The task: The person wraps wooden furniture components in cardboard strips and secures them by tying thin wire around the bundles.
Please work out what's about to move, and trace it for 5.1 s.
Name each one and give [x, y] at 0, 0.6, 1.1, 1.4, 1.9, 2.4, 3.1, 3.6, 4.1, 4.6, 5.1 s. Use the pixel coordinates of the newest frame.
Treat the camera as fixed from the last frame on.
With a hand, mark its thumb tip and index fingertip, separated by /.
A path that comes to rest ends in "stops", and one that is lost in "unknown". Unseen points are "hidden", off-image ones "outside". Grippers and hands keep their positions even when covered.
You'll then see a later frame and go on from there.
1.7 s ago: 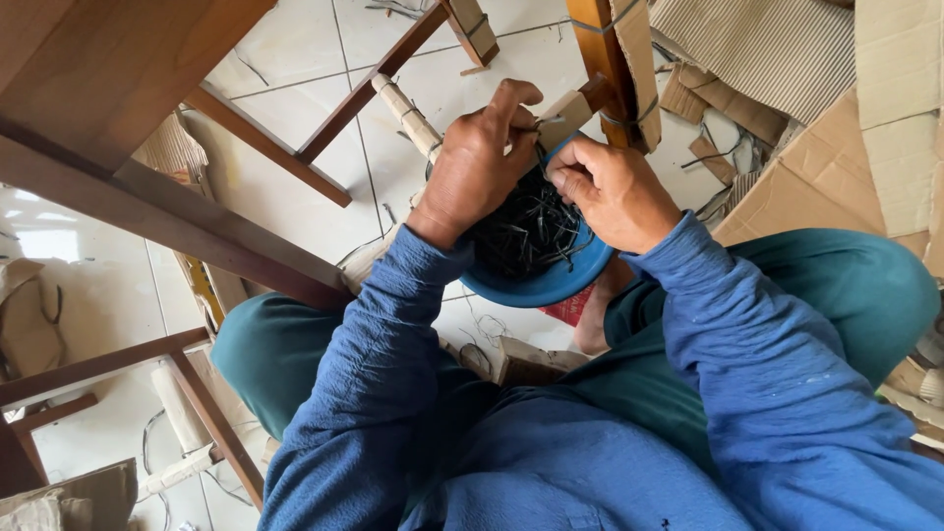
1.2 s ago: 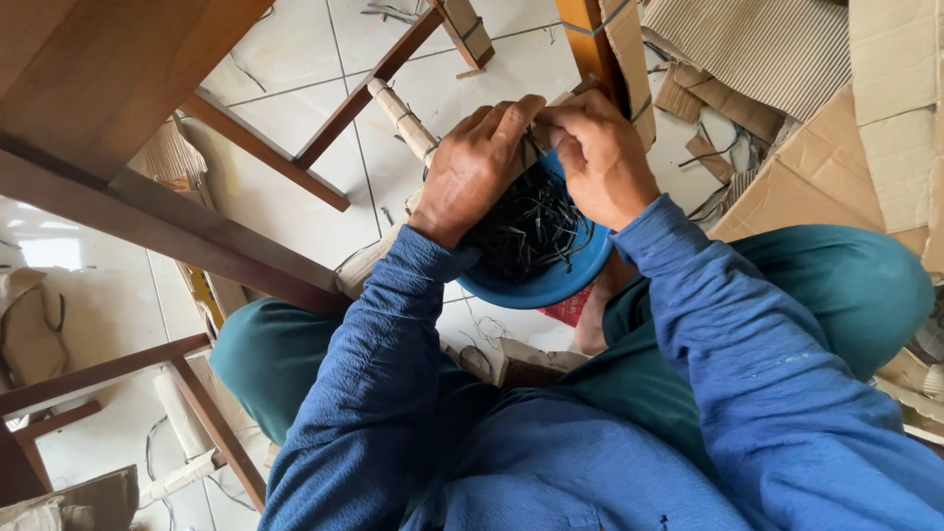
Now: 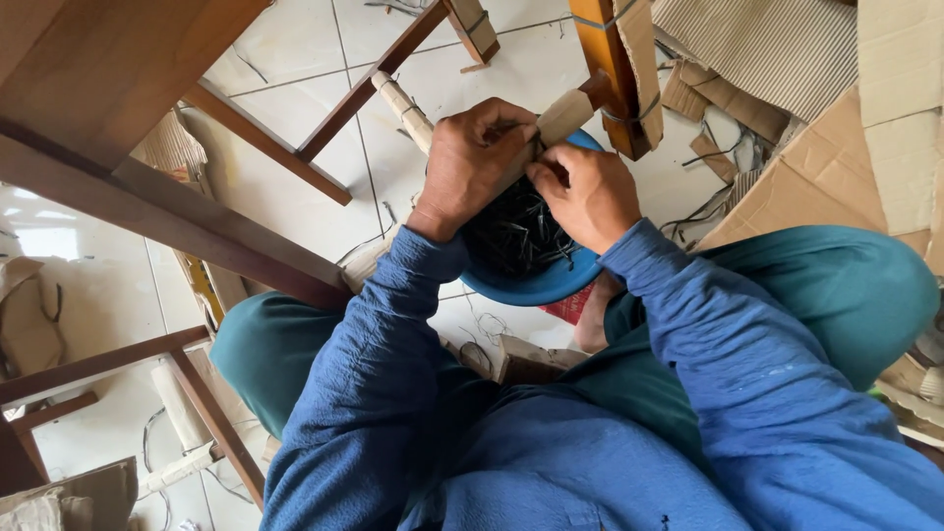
thin dark tie strip: [535, 142] [552, 122] [558, 125] [549, 131] [539, 145] [544, 145] [548, 138] [551, 138] [548, 136] [550, 132] [542, 135]
left hand: [524, 129]/[531, 129] [541, 132]/[529, 153] [567, 139]/[569, 126] [531, 120]/[541, 90] [513, 101]/[522, 89] [496, 103]/[501, 89] [531, 137]/[531, 131] [542, 124]/[521, 135] [543, 117]/[520, 129] [548, 140]/[533, 146] [549, 157]/[553, 162]
right hand: [532, 168]/[547, 178] [606, 108]/[596, 119] [536, 144]/[541, 104] [599, 98]/[583, 110] [584, 107]/[589, 142] [609, 117]/[594, 149] [571, 161]/[563, 166] [594, 127]/[571, 130] [574, 114]/[572, 153] [591, 99]/[579, 140] [538, 76]/[541, 118]

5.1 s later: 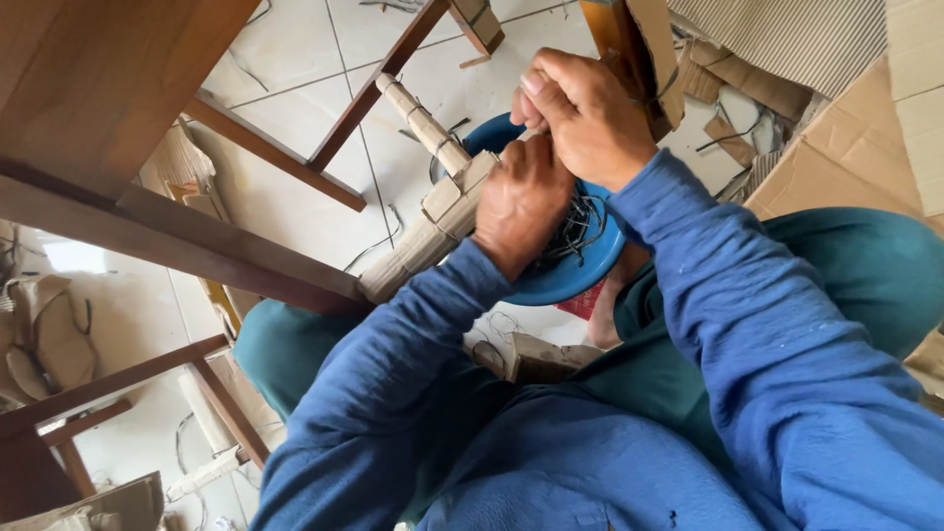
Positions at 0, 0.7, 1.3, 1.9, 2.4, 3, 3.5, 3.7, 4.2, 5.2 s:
thin dark tie strip: [534, 131] [552, 118] [562, 118] [554, 114] [550, 111] [553, 113] [549, 109] [548, 107] [562, 115] [562, 103]
left hand: [544, 154]/[548, 158] [533, 108]/[546, 109] [558, 113]/[557, 118] [535, 102]/[544, 101] [532, 102]/[539, 99] [544, 120]/[530, 80] [537, 115]/[511, 80] [536, 112]/[511, 77] [525, 118]/[506, 80] [499, 112]/[480, 66]
right hand: [524, 72]/[530, 114] [565, 63]/[551, 76] [563, 71]/[551, 108] [586, 107]/[561, 99] [557, 128]/[542, 120] [569, 122]/[552, 112] [562, 135]/[550, 107] [559, 117]/[548, 74] [605, 70]/[594, 102] outside

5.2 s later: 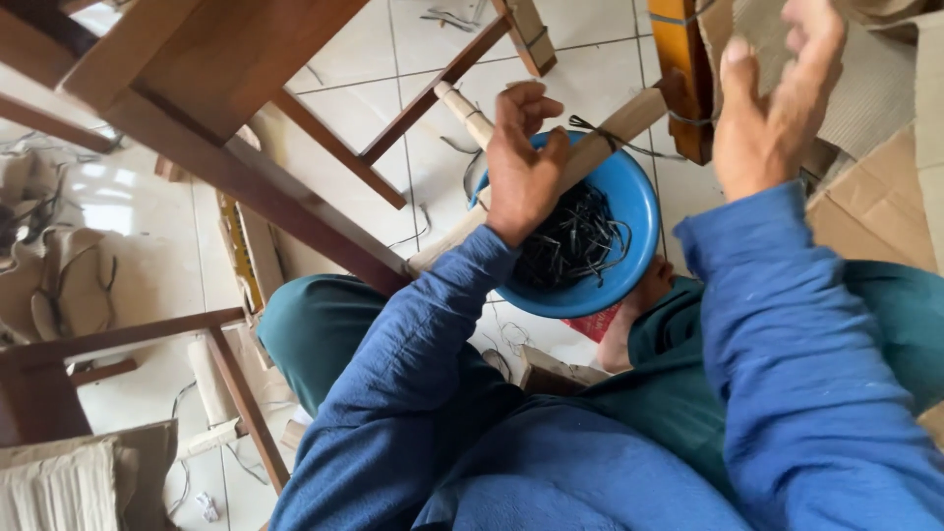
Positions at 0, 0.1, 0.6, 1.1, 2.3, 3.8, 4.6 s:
wooden chair with cardboard-wrapped rails: [474, 121] [474, 121] [455, 138] [460, 155] [500, 173] [499, 166] [482, 213]
blue plastic bucket of ties: [569, 229] [569, 229] [569, 229] [569, 229] [569, 229] [537, 253] [520, 278]
left hand: [555, 136]/[544, 93] [554, 137]/[543, 97] [308, 223]/[198, 245] [332, 225]/[318, 218] [371, 232]/[353, 229] [389, 247]/[367, 237] [447, 335]/[450, 324]
right hand: [744, 56]/[787, 12] [698, 30]/outside [654, 63]/[694, 49] [656, 73]/[689, 42] [693, 179]/[737, 149] [596, 282]/[622, 278] [540, 265]/[541, 272]

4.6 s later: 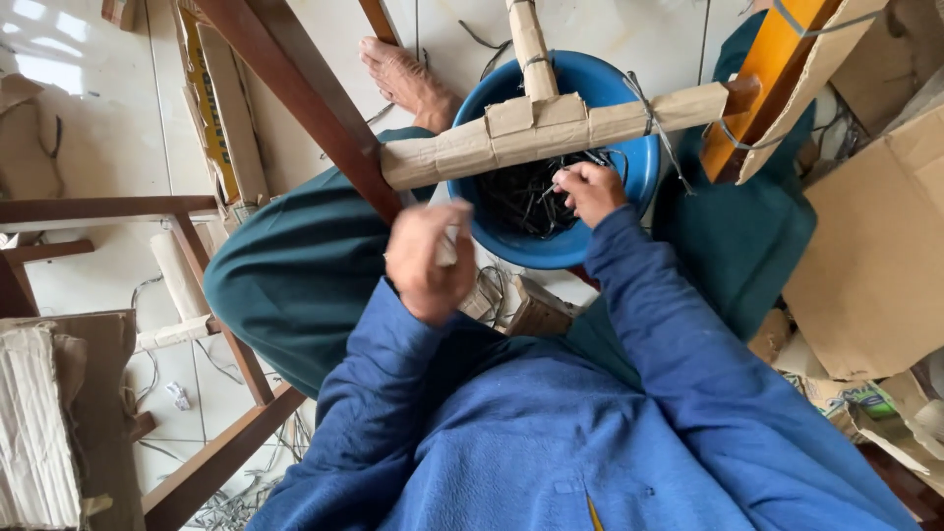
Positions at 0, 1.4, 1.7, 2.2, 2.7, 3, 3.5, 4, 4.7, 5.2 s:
knotted dark tie strip: [561, 183] [487, 214] [527, 222] [541, 250] [532, 229] [530, 226] [536, 237] stops
left hand: [462, 224]/[468, 209] [494, 223]/[513, 225] [520, 237]/[533, 253] [537, 252]/[543, 261] [533, 239]/[540, 254] [533, 232]/[538, 241] [539, 244]/[534, 253] [536, 245]/[536, 250] [542, 238]/[547, 243] [526, 251]/[529, 243]
right hand: [558, 174]/[557, 183] [603, 231]/[608, 239] [587, 224]/[579, 205] [551, 237]/[555, 248] [534, 247]/[541, 255] [549, 238]/[551, 246] [542, 235]/[542, 242] [539, 240]/[536, 234] [545, 239]/[538, 231] [551, 227]/[552, 232]

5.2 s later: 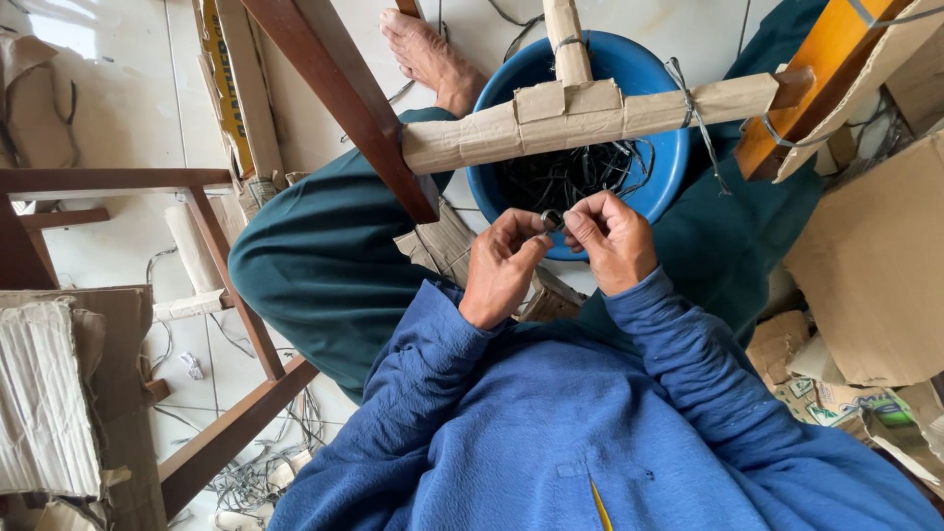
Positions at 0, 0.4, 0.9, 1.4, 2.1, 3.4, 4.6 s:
knotted dark tie strip: [552, 220] [557, 223] [557, 227] [559, 232] [564, 231] [574, 216] [550, 214]
left hand: [542, 236]/[546, 227] [548, 228]/[554, 225] [557, 233]/[557, 232] [562, 232]/[562, 232] [561, 229]/[568, 228] [548, 238]/[556, 241] [537, 221]/[550, 225]
right hand: [569, 211]/[570, 217] [568, 210]/[566, 221] [564, 212]/[564, 221] [560, 213]/[560, 224] [564, 215]/[562, 222] [617, 174]/[607, 185] [569, 212]/[559, 199]

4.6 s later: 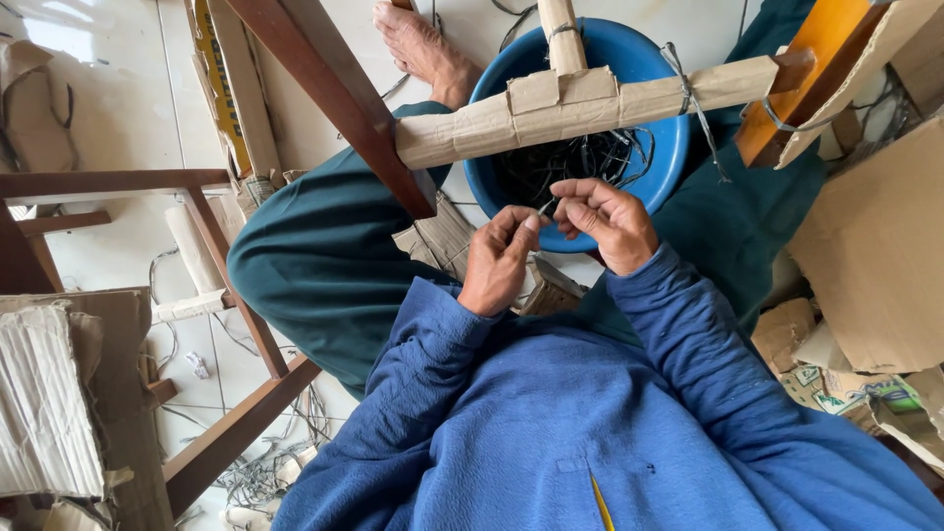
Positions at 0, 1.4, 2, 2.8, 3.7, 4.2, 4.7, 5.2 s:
knotted dark tie strip: [547, 207] [547, 220] [554, 217] [544, 199] [541, 178] [542, 166] [550, 167] [545, 205]
long brown cardboard strip: [438, 242] [438, 242] [438, 242] [438, 242] [436, 244] [480, 277] [510, 279] [222, 137]
left hand: [534, 214]/[548, 218] [537, 222]/[543, 223] [537, 234]/[546, 232] [494, 228]/[507, 237] [473, 260]/[475, 259] [495, 267]/[487, 274] [486, 289]/[488, 280] [253, 119]/[228, 136]
right hand: [566, 205]/[557, 191] [556, 206]/[557, 207] [569, 191]/[569, 186] [596, 172]/[590, 187] [622, 156]/[612, 166] [626, 149]/[616, 159] [631, 151]/[622, 159] [605, 166]/[589, 165]

